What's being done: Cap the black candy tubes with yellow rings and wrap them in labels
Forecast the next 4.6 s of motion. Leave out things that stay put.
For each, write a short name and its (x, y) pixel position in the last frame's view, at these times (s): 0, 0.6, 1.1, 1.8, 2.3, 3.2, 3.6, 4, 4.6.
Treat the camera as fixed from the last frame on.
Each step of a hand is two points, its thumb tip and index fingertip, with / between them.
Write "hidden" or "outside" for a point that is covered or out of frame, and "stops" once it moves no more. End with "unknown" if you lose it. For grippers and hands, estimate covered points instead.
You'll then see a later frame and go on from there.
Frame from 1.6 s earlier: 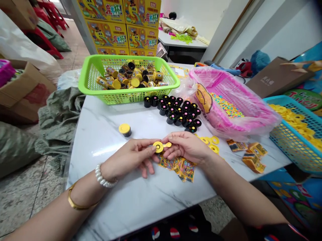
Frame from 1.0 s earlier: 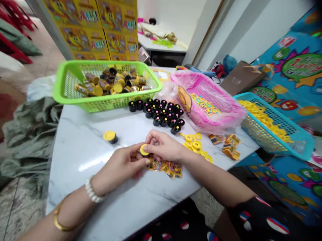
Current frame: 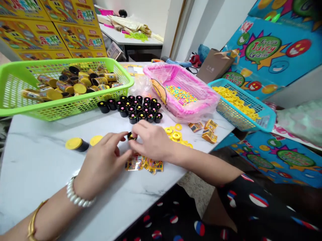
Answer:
black candy tube: (132, 137) (124, 142) (125, 145) (121, 142) (123, 143) (127, 144) (103, 139) (99, 138) (99, 138)
yellow ring cap: hidden (158, 144) (128, 143) (129, 140) (129, 140) (130, 140) hidden hidden hidden
left hand: (130, 149)/(129, 138) (130, 147)/(129, 140) (131, 149)/(132, 147) (129, 141)/(134, 154) (133, 143)/(137, 143) (133, 147)/(133, 140) (105, 145)/(102, 133) (138, 126)/(125, 122) (140, 142)/(136, 136)
right hand: (133, 139)/(134, 138) (158, 146)/(159, 144) (123, 135)/(134, 138) (126, 135)/(136, 136) (128, 137)/(134, 139) (128, 142)/(135, 142) (169, 134)/(174, 129) (175, 129)/(173, 118) (155, 128)/(156, 128)

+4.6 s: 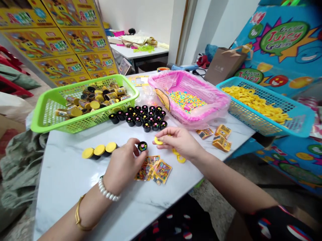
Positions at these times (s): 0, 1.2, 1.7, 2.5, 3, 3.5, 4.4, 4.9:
black candy tube: (142, 147) (146, 147) (145, 147) (146, 148) (143, 146) (134, 137) (119, 138) (119, 138)
yellow ring cap: (158, 141) (142, 146) (143, 144) (144, 147) hidden hidden hidden hidden
left hand: (145, 151)/(141, 145) (144, 154)/(145, 147) (144, 147)/(151, 147) (146, 151)/(148, 143) (139, 152)/(137, 150) (138, 142)/(132, 133) (146, 149)/(146, 141) (143, 152)/(141, 144)
right hand: (157, 138)/(159, 138) (139, 144)/(145, 143) (142, 143)/(147, 143) (141, 145)/(145, 141) (154, 143)/(155, 139) (168, 131)/(168, 128) (167, 147)/(170, 145) (164, 144)/(168, 143)

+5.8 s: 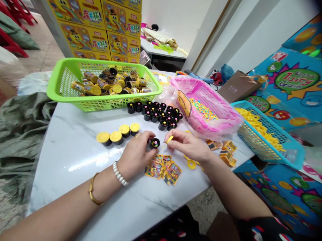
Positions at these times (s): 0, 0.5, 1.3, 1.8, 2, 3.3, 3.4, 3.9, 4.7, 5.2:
black candy tube: (154, 143) (156, 142) (154, 144) (154, 144) (154, 143) (157, 142) (156, 144) (157, 144) (140, 132) (128, 122)
yellow ring cap: (170, 139) (167, 140) (156, 142) (157, 143) (156, 142) (158, 142) (157, 143) (157, 144) hidden hidden
left hand: (155, 149)/(156, 138) (154, 148)/(157, 137) (155, 149)/(157, 147) (154, 149)/(157, 148) (157, 150)/(160, 149) (160, 148)/(161, 143) (160, 148)/(162, 145) (160, 136)/(158, 148) (146, 135)/(140, 127) (133, 127)/(130, 118)
right hand: (168, 144)/(167, 146) (164, 140)/(160, 130) (155, 139)/(160, 140) (154, 140)/(159, 140) (155, 139)/(160, 141) (164, 139)/(162, 138) (157, 139)/(161, 138) (156, 137)/(157, 139) (205, 139)/(201, 139) (196, 149)/(196, 144)

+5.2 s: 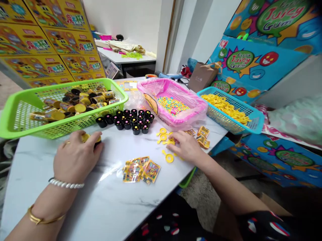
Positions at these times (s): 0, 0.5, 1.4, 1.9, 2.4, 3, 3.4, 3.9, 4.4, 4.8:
black candy tube: (97, 139) (95, 141) (92, 144) stops
black candy tube: hidden (135, 130) (134, 132) (127, 148) (126, 149) (127, 148) (127, 148) (129, 149) (128, 147) (128, 146)
yellow ring cap: hidden (169, 144) (159, 144) (128, 145) (128, 147) (129, 146) (129, 147) (130, 148) (129, 145) (129, 144)
left hand: (102, 143)/(100, 135) (106, 143)/(105, 132) (137, 135)/(133, 131) (129, 152)/(129, 145) (131, 154)/(131, 151) (128, 153)/(131, 151) (129, 153)/(131, 151) (129, 143)/(129, 151) (133, 152)/(133, 144) (134, 150)/(134, 144)
right hand: (169, 144)/(170, 140) (171, 147)/(174, 148) (162, 146)/(162, 141) (129, 145)/(131, 142) (128, 145)/(132, 143) (129, 144)/(132, 143) (129, 145)/(133, 145) (129, 143)/(133, 143) (130, 146)/(134, 144) (127, 145)/(133, 143)

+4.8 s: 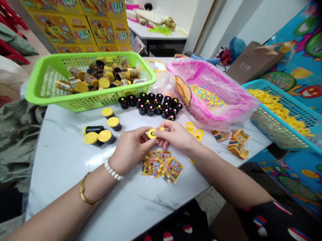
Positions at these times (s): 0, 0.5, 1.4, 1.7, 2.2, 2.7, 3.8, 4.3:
black candy tube: (151, 135) (152, 138) (147, 138) (128, 131) hidden hidden (128, 130) (128, 130)
black candy tube: hidden hidden hidden hidden hidden (148, 116) (154, 137) (155, 136)
yellow ring cap: hidden hidden hidden (195, 160) (195, 160) (196, 159) (156, 136) (157, 135)
left hand: (158, 141)/(157, 135) (156, 145)/(158, 135) (152, 140)/(150, 136) (129, 138)/(128, 127) (149, 112)/(137, 107) (152, 119)/(147, 107) (158, 141)/(161, 137) (158, 142)/(159, 142)
right hand: (151, 134)/(157, 133) (149, 134)/(155, 134) (146, 136)/(151, 134) (199, 122)/(197, 124) (213, 153)/(210, 155) (194, 159)/(197, 155) (158, 132)/(157, 131) (156, 131)/(158, 132)

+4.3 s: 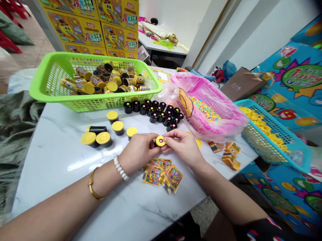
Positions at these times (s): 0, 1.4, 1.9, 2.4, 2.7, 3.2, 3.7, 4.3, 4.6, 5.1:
black candy tube: (159, 142) (162, 142) (160, 143) (159, 146) (158, 146) (159, 147) (148, 135) (138, 130) stops
black candy tube: hidden hidden (171, 128) (171, 128) (171, 128) (171, 128) (174, 124) (160, 139) stops
yellow ring cap: hidden hidden hidden hidden hidden hidden hidden hidden (196, 145) (183, 140)
left hand: (160, 148)/(162, 148) (165, 139)/(166, 151) (163, 147)/(166, 140) (163, 151)/(163, 151) (164, 151)/(165, 152) (163, 151)/(164, 153) (150, 139)/(148, 136) (162, 147)/(167, 136) (161, 145)/(162, 136) (161, 146)/(163, 138)
right hand: (161, 137)/(162, 138) (162, 139)/(166, 140) (165, 138)/(164, 140) (165, 142)/(164, 143) (161, 146)/(163, 140) (162, 144)/(164, 141) (169, 133)/(181, 136) (162, 146)/(164, 141) (192, 146)/(193, 141) (184, 134)/(181, 138)

